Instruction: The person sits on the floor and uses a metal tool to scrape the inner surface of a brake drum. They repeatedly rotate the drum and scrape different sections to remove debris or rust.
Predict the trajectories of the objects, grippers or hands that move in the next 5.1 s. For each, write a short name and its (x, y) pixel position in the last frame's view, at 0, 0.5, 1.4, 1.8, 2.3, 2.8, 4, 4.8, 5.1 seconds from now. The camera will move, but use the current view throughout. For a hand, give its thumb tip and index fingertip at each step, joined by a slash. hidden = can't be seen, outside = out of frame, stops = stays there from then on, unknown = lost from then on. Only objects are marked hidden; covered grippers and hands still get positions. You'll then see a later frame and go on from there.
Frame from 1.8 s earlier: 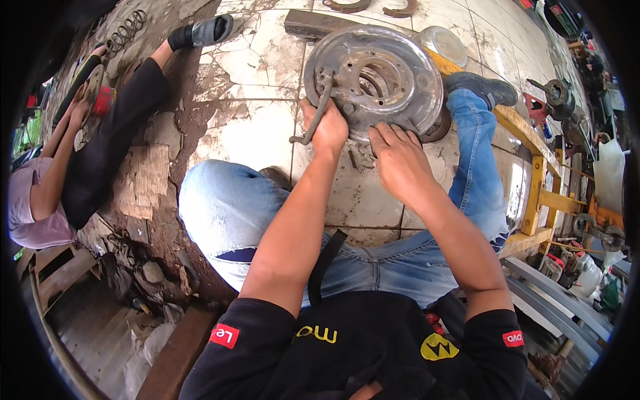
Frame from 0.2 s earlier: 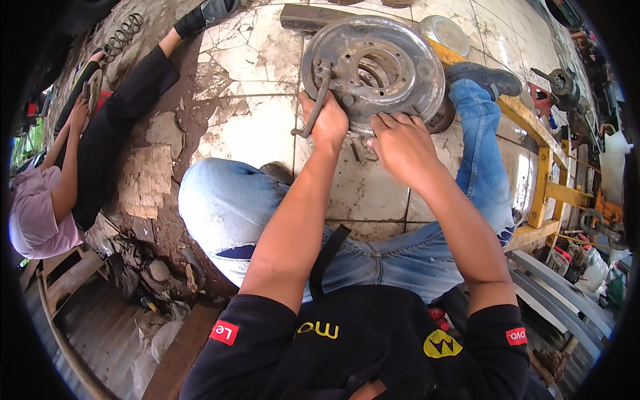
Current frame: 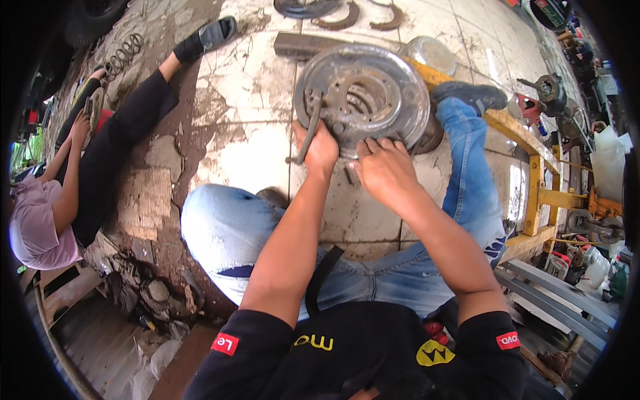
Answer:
dark piece of sandpaper: (388, 138) (386, 140) (388, 139) (402, 134) (402, 135) (402, 138) (403, 134) (408, 133) (402, 137)
right hand: (354, 164)/(364, 146) (354, 164)/(362, 152) (361, 162)/(365, 150) (372, 154)/(376, 141) (377, 172)/(381, 144) (375, 175)/(377, 144) (388, 163)/(379, 140) (394, 164)/(379, 143) (393, 165)/(379, 144)

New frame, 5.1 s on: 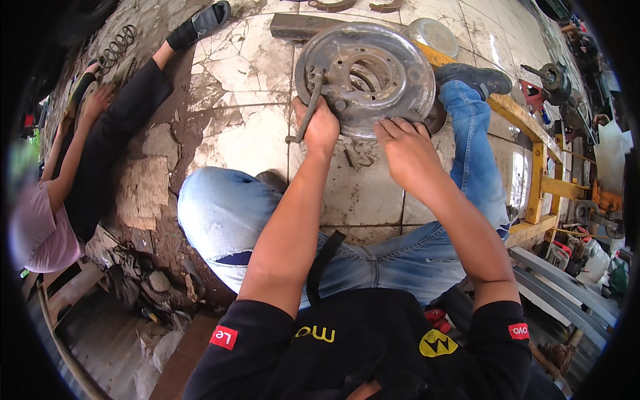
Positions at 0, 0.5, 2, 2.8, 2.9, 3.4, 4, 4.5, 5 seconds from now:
dark piece of sandpaper: (405, 118) (401, 126) (374, 143) (378, 138) (375, 136) (372, 139) (364, 141) stops
right hand: (397, 147)/(381, 125) (403, 139)/(398, 110) (391, 153)/(378, 128) (361, 166)/(381, 123) (358, 164)/(379, 124) (359, 163)/(378, 125) (354, 158)/(374, 125) (352, 151)/(377, 128) (350, 151)/(375, 129)

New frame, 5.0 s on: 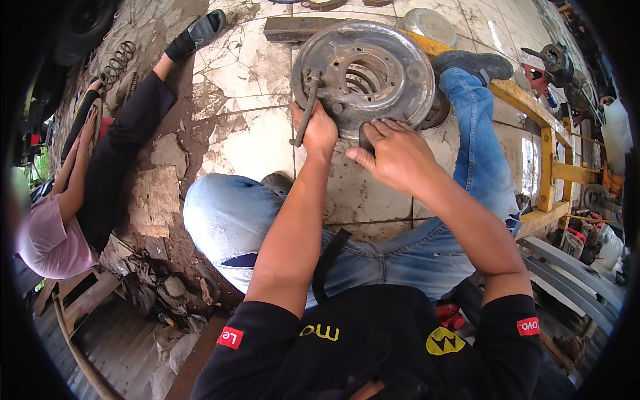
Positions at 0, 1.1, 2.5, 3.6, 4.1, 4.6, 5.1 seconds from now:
round metal brake backing plate: (363, 77) (366, 77) (360, 78) (363, 82) (371, 91) (378, 90) (371, 82)
dark piece of sandpaper: (366, 138) (370, 130) (365, 131) (357, 142) (369, 150) (375, 148) (368, 145)
left hand: (314, 96)/(308, 100) (315, 95)/(310, 101) (309, 97)/(305, 99) (310, 86)/(301, 98) (317, 98)/(311, 107) (322, 90)/(313, 99) (317, 84)/(308, 95)
right hand: (350, 149)/(376, 125) (354, 146)/(374, 121) (352, 151)/(370, 121) (352, 158)/(364, 127) (356, 170)/(374, 137) (367, 165)/(382, 134) (359, 160)/(376, 128)

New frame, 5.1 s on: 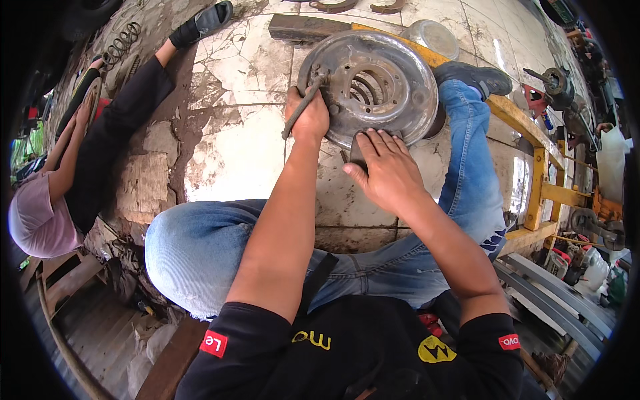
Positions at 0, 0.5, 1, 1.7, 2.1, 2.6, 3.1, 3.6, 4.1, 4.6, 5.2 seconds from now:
dark piece of sandpaper: (358, 151) (357, 150) (355, 145) (350, 143) (353, 149) (354, 148) (358, 147) (384, 144) (377, 149) (367, 150) (363, 159)
right hand: (348, 165)/(368, 135) (343, 160)/(364, 134) (344, 155)/(359, 136) (346, 152)/(356, 136) (351, 154)/(356, 139) (353, 154)/(362, 140) (355, 155)/(368, 140) (381, 152)/(391, 137) (373, 164)/(385, 142) (359, 162)/(376, 142) (344, 169)/(375, 141)

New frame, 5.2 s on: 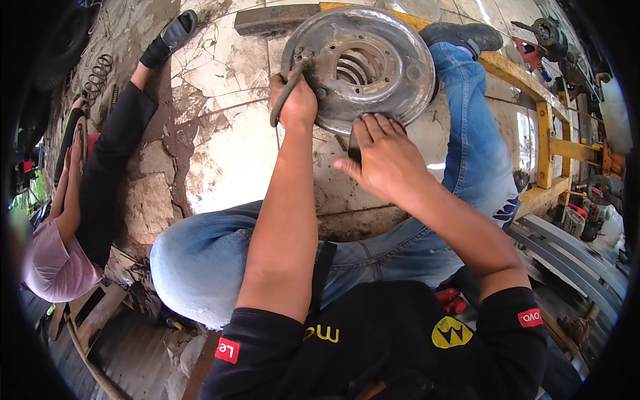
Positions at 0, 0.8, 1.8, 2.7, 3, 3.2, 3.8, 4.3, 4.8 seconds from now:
dark piece of sandpaper: (355, 143) (354, 133) (347, 130) (345, 128) (347, 124) (349, 126) (352, 124) (353, 130) (354, 129)
right hand: (337, 158)/(366, 122) (334, 152)/(362, 117) (338, 141)/(349, 106) (337, 134)/(343, 104) (342, 132)/(349, 105) (345, 129)/(355, 103) (351, 130)/(358, 103) (356, 142)/(358, 119) (357, 139)/(361, 119)

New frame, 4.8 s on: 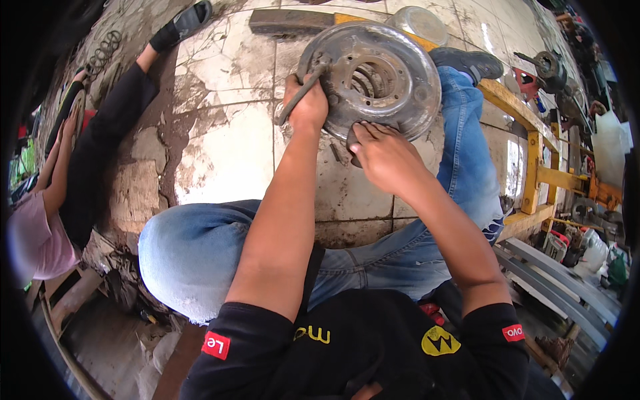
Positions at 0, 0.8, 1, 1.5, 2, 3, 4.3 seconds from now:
right hand: (355, 149)/(360, 131) (358, 149)/(365, 137) (356, 149)/(364, 136) (352, 148)/(360, 137) (349, 151)/(354, 132) (359, 151)/(361, 133) (356, 143)/(349, 111)

